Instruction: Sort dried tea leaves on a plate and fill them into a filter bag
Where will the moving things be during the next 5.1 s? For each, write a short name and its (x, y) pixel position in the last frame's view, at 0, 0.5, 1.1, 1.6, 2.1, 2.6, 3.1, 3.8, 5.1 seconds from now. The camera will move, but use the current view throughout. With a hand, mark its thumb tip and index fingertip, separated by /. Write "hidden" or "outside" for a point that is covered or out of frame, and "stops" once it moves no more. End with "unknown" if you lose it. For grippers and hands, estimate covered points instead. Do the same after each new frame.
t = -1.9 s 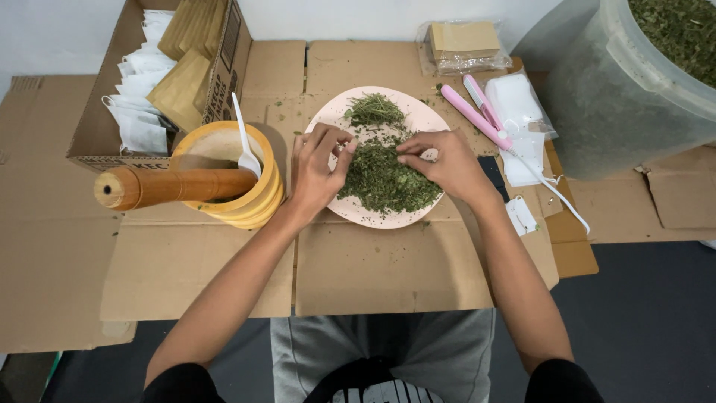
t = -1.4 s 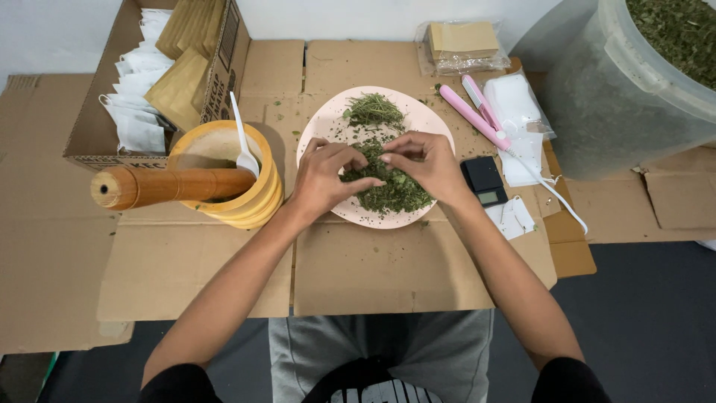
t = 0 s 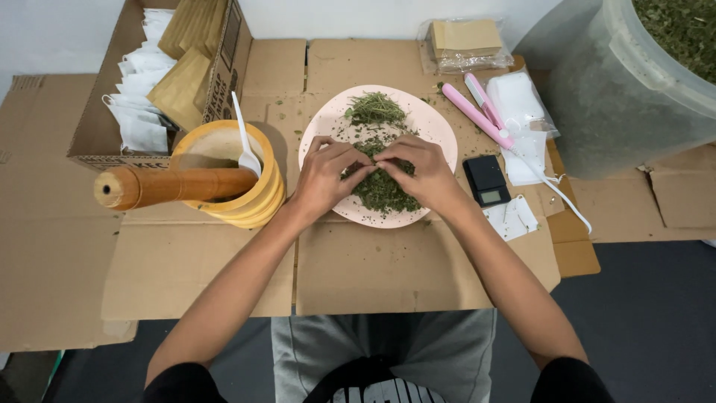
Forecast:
small dried tea stem: (375, 163) (398, 147) (399, 156) (377, 165) (378, 160) (383, 153) (375, 160) (383, 97) hidden
right hand: (382, 165)/(378, 161) (402, 155)/(399, 150) (404, 160)/(398, 154) (383, 168)/(376, 164) (382, 162)/(377, 155) (393, 159)/(380, 148) (384, 163)/(379, 160) (384, 98)/(383, 93) (396, 171)/(386, 153)

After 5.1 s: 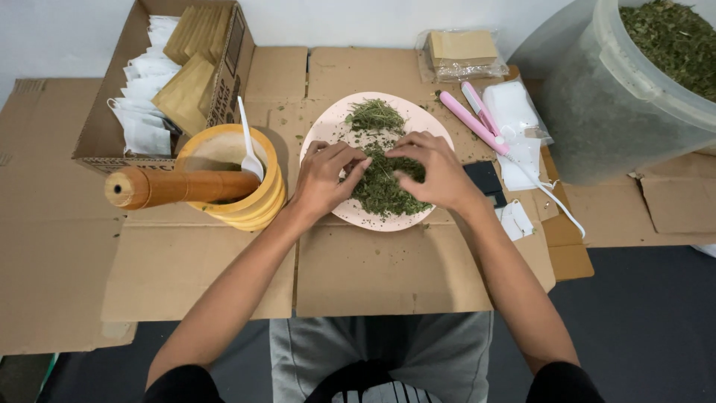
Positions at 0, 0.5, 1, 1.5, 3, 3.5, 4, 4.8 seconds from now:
small dried tea stem: hidden (393, 160) (398, 139) (375, 106) hidden hidden hidden hidden
right hand: (396, 175)/(386, 158) (395, 166)/(392, 163) (398, 145)/(399, 140) (379, 112)/(377, 111) (416, 161)/(393, 147) (398, 169)/(388, 160) (390, 167)/(377, 154) (365, 184)/(367, 178)

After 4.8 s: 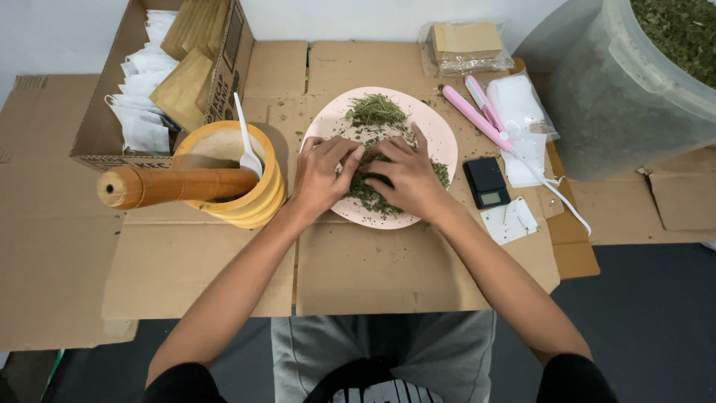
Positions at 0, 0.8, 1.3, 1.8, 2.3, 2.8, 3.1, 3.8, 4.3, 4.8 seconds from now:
small dried tea stem: hidden hidden hidden hidden (379, 152) (370, 155) (381, 131) hidden hidden hidden
left hand: (362, 151)/(363, 150) (364, 153)/(366, 149) (371, 161)/(370, 158) (352, 143)/(349, 144) (362, 151)/(361, 148) (366, 158)/(367, 156) (357, 147)/(362, 144) stops
right hand: (365, 181)/(367, 175) (390, 158)/(379, 145) (378, 169)/(370, 149) (371, 159)/(371, 159) (382, 158)/(381, 152) (376, 156)/(375, 152) (380, 135)/(382, 136) (383, 158)/(386, 151) (396, 164)/(392, 147) (387, 171)/(386, 150)

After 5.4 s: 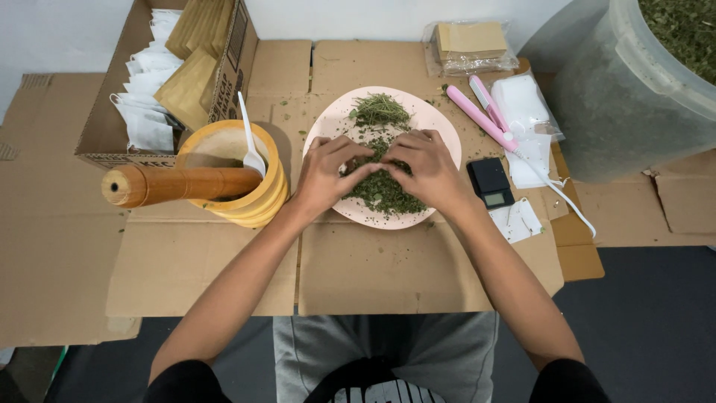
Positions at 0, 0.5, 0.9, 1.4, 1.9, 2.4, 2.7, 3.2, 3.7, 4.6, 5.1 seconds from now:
small dried tea stem: (380, 162) (377, 160) (376, 159) (380, 158) (390, 110) hidden hidden hidden hidden hidden hidden
left hand: (377, 162)/(374, 153) (371, 164)/(373, 161) (370, 162)/(371, 160) (373, 163)/(373, 159) (367, 156)/(371, 142) (366, 152)/(369, 140) (360, 145)/(367, 136) (331, 137)/(346, 126) (333, 136)/(349, 129) (338, 140)/(350, 131) (341, 137)/(353, 131)
right hand: (386, 169)/(387, 164) (384, 165)/(382, 159) (384, 158)/(383, 155) (387, 161)/(385, 157) (392, 117)/(398, 112) (383, 152)/(390, 159) (379, 140)/(381, 150) (352, 168)/(359, 164) (393, 181)/(398, 165) (382, 108)/(379, 87) (394, 120)/(387, 116)

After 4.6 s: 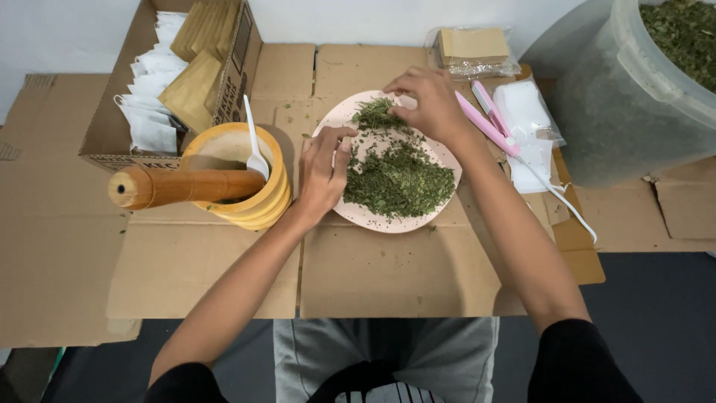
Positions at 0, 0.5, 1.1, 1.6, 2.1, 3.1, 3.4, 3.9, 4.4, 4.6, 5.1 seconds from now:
small dried tea stem: hidden hidden hidden hidden hidden (411, 158) (394, 163) (386, 167) (388, 163) (387, 156) (399, 134)
left hand: (344, 143)/(355, 134) (347, 140)/(358, 134) (348, 141)/(357, 135) (347, 139)/(358, 133) (349, 140)/(360, 135) (349, 143)/(359, 137) (383, 169)/(382, 158) (382, 172)/(379, 169) (378, 169)/(379, 169) (377, 166)/(376, 165) (379, 162)/(375, 160)
right hand: (387, 112)/(383, 91) (399, 124)/(391, 120) (409, 136)/(393, 133) (404, 134)/(393, 128) (396, 173)/(396, 162) (417, 164)/(407, 149) (399, 170)/(392, 153) (393, 170)/(392, 154) (397, 166)/(389, 155) (405, 164)/(389, 146) (397, 137)/(398, 133)

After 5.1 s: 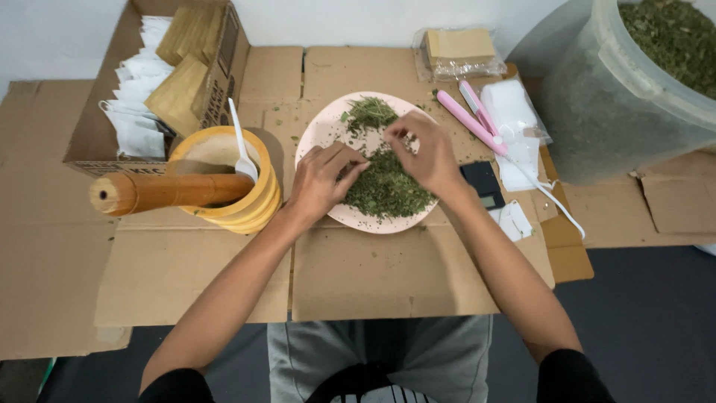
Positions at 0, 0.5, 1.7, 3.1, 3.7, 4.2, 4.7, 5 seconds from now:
left hand: (366, 164)/(363, 162) (364, 162)/(360, 159) (355, 153)/(350, 155) (342, 144)/(339, 151) stops
right hand: (383, 139)/(385, 135) (390, 128)/(393, 128) (375, 175)/(375, 167) (392, 160)/(385, 157) (405, 163)/(388, 154) (405, 157)/(390, 145) (395, 161)/(395, 160) (399, 160)/(396, 155)

